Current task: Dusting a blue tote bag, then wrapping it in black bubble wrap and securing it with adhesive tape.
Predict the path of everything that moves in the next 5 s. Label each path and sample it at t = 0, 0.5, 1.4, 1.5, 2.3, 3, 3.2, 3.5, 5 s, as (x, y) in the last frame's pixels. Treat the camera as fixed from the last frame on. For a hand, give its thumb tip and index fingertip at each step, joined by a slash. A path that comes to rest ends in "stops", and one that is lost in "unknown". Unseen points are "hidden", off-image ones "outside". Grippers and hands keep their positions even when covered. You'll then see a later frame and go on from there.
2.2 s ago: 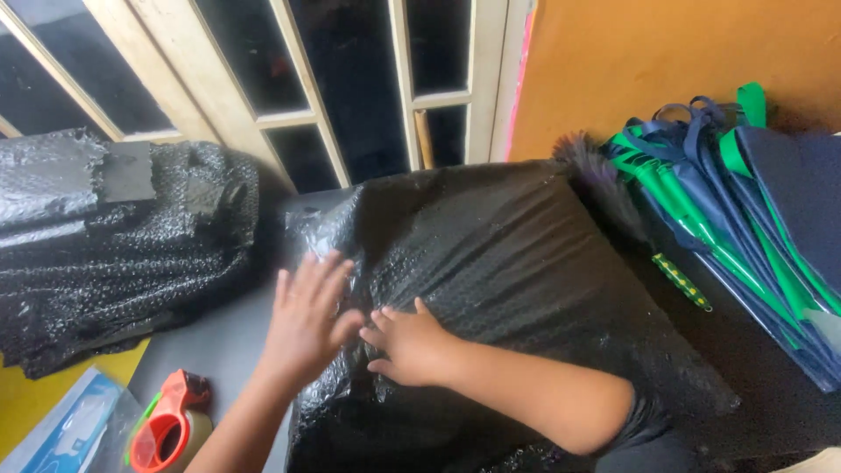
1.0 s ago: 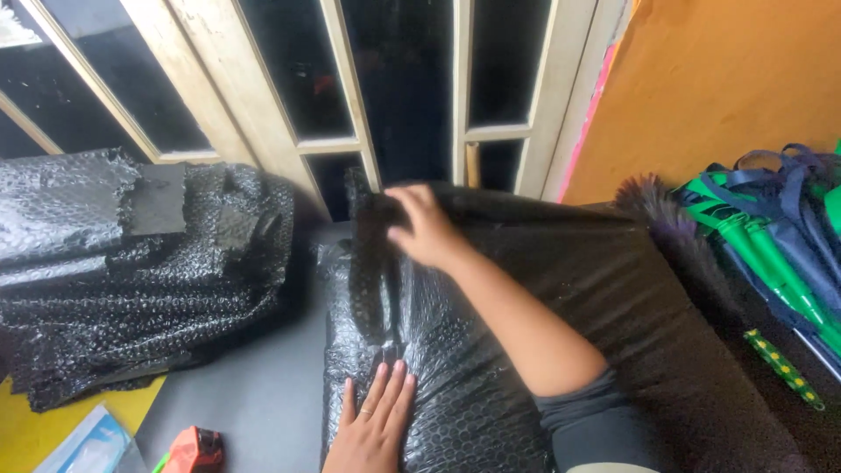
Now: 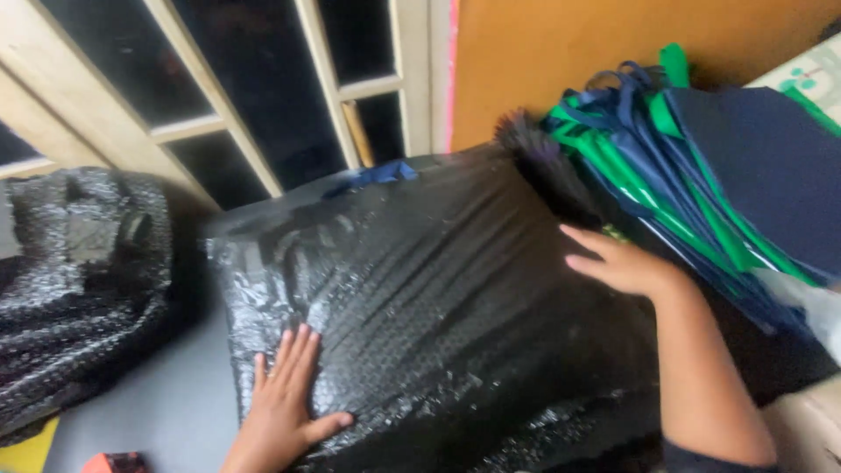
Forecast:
black bubble-wrapped parcel: (434, 322) (425, 334) (429, 303) (427, 315) (431, 322) stops
orange tape dispenser with tape roll: (114, 465) (114, 465) (114, 465) (114, 465) outside (405, 459) (437, 449) (443, 448) (439, 435)
left hand: (353, 421)/(315, 336) (337, 423)/(296, 370) (313, 349)/(283, 308) (313, 349)/(282, 308) outside outside/(369, 446) outside/(415, 433) outside/(434, 428) outside
right hand: (568, 258)/(562, 226) (600, 299)/(600, 263) (565, 293)/(596, 239) (522, 306)/(534, 256) (360, 442)/(342, 393) outside/(431, 438) (449, 448)/(465, 429) (464, 444)/(475, 425) (461, 445)/(466, 443)

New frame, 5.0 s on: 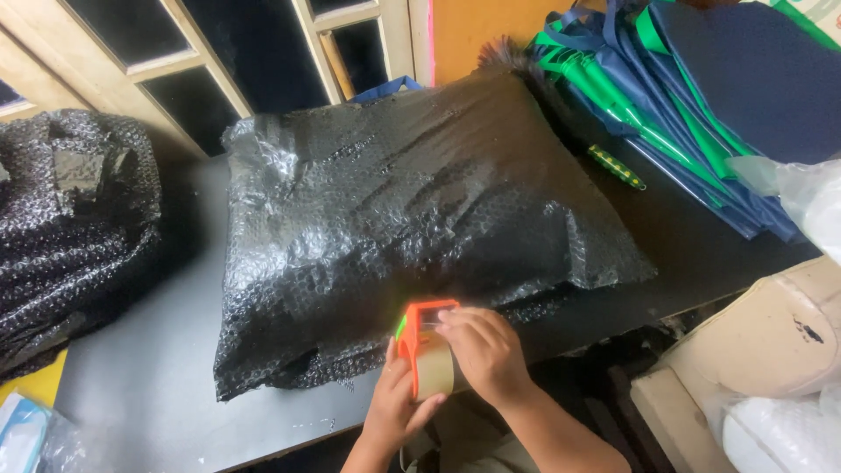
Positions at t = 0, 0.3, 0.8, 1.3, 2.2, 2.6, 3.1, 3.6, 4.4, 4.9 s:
orange tape dispenser with tape roll: (426, 348) (426, 350) (422, 342) (435, 353) (446, 357) (447, 369) (440, 362) (438, 359) (445, 361) (448, 363)
strip of clear adhesive tape: hidden hidden hidden hidden hidden (491, 323) (492, 310) (502, 313) (493, 297) (480, 331)
left hand: (443, 394)/(430, 375) (443, 398)/(436, 370) (432, 390)/(434, 363) (453, 396)/(451, 366) (454, 397)/(452, 386) (453, 422)/(446, 409) (438, 410)/(435, 387) (441, 397)/(443, 339) (447, 411)/(446, 393) (448, 412)/(428, 407)
right hand: (437, 332)/(441, 329) (438, 330)/(445, 330) (439, 342)/(433, 329) (447, 360)/(463, 358) (462, 394)/(477, 396) (498, 323)/(512, 327) (498, 305)/(518, 311) (505, 312)/(527, 314) (494, 276)/(512, 282) (479, 310)/(498, 317)

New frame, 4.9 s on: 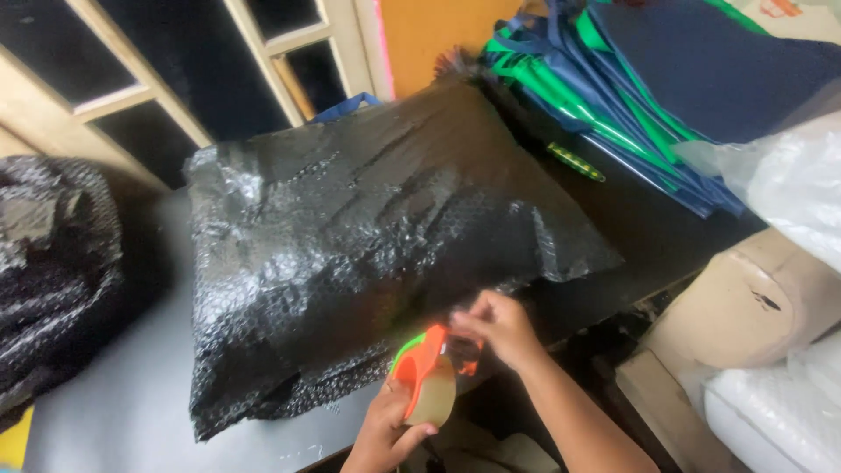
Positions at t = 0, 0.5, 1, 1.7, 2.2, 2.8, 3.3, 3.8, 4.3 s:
black bubble-wrapped parcel: (378, 243) (378, 243) (378, 243) (378, 243) (375, 233) (391, 239) (389, 235) (383, 236) (376, 217)
orange tape dispenser with tape roll: (430, 376) (307, 433) (115, 455) (102, 448) stops
strip of clear adhesive tape: (460, 339) (479, 325) (395, 277) (287, 158) (270, 164) (255, 185) (236, 201) (208, 218) (210, 216)
left hand: (434, 426)/(415, 423) (343, 431)/(354, 390) (183, 466)/outside (240, 260)/(242, 228) (187, 204)/(233, 230) (238, 226)/(228, 228) (241, 233)/(235, 238) (240, 234)/(235, 241) (235, 237)/(230, 244)
right hand: (456, 318)/(475, 322) (501, 331)/(503, 332) (430, 293)/(424, 257) (325, 221)/(293, 152) (305, 222)/(272, 164) (304, 226)/(259, 178) (259, 207)/(246, 195) (217, 205)/(203, 218) (223, 220)/(206, 219)

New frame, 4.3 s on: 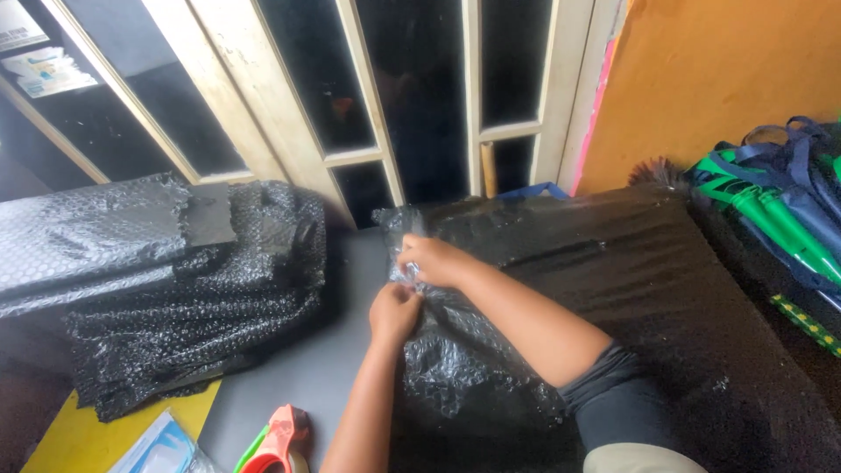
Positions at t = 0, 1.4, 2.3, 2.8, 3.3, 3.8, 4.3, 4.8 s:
black bubble-wrapped parcel: (585, 335) (584, 340) (596, 335) (604, 341) (588, 340) (572, 317) (586, 322) (597, 334)
strip of clear adhesive tape: (409, 272) (407, 281) (415, 279) (422, 282) (422, 282) (428, 268) stops
left hand: (421, 296)/(412, 299) (394, 288)/(393, 297) (415, 299)/(410, 289) (401, 294)/(395, 271) (416, 413)/(369, 362) (422, 399)/(384, 355) (511, 457)/(508, 415) (502, 462)/(499, 425)
right hand: (419, 280)/(409, 277) (413, 319)/(410, 289) (416, 329)/(416, 294) (459, 267)/(439, 261) (770, 378)/(808, 323) (729, 344)/(755, 303) (615, 423)/(601, 413) (630, 462)/(609, 430)

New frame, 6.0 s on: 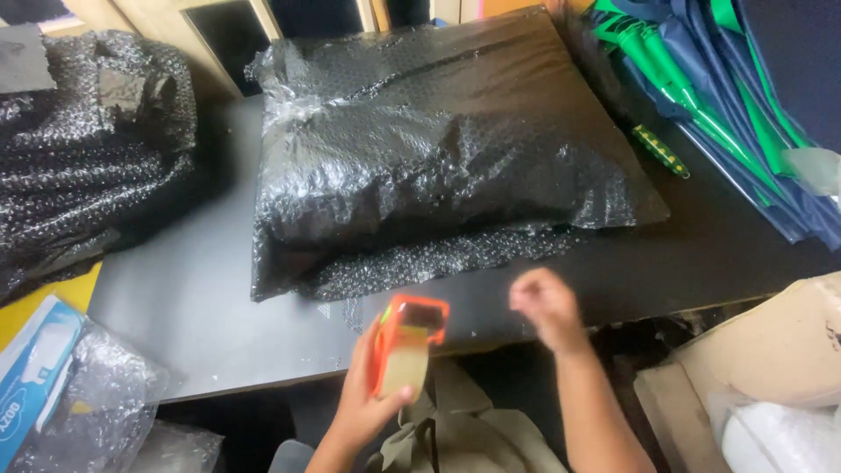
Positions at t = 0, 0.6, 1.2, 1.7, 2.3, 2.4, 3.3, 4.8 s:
orange tape dispenser with tape roll: (407, 348) (423, 305) (421, 305) (422, 300) (425, 305) (424, 304) (425, 300) (496, 387)
left hand: (414, 387)/(384, 317) (438, 335)/(396, 270) (440, 335)/(394, 270) (436, 337)/(396, 280) (442, 339)/(414, 295) (442, 340)/(415, 294) (433, 341)/(416, 341) (502, 433)/(500, 423)
right hand: (519, 296)/(517, 297) (443, 278)/(459, 264) (442, 282)/(452, 279) (440, 282)/(446, 280) (447, 286)/(455, 285) (447, 287)/(457, 286) (458, 298)/(472, 296) (582, 322)/(595, 334)

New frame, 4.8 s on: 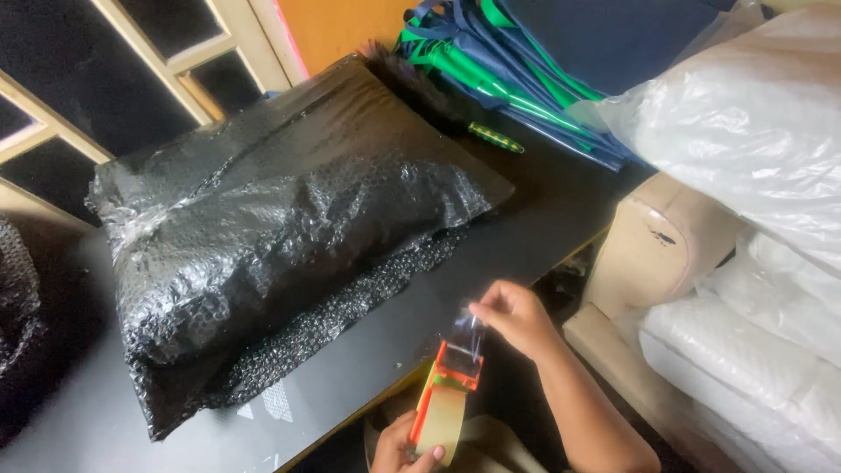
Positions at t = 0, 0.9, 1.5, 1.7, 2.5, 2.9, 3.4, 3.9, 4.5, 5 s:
orange tape dispenser with tape roll: (444, 401) (472, 420) (460, 429) (458, 429) (453, 428) (464, 413) (459, 401) (447, 399) (450, 400) (452, 413)
strip of clear adhesive tape: (467, 330) (503, 355) (495, 385) (498, 391) (541, 284) (548, 283) (557, 275) stops
left hand: (444, 447)/(445, 436) (465, 472)/(469, 454) (443, 464)/(425, 471) unknown
right hand: (471, 310)/(485, 315) (504, 333)/(517, 336) (482, 372)/(501, 376) (492, 370)/(512, 377) (541, 275)/(544, 271) (540, 273)/(555, 257) (487, 367)/(497, 347) (470, 366)/(481, 371) (474, 380)/(477, 365) (504, 354)/(523, 361)

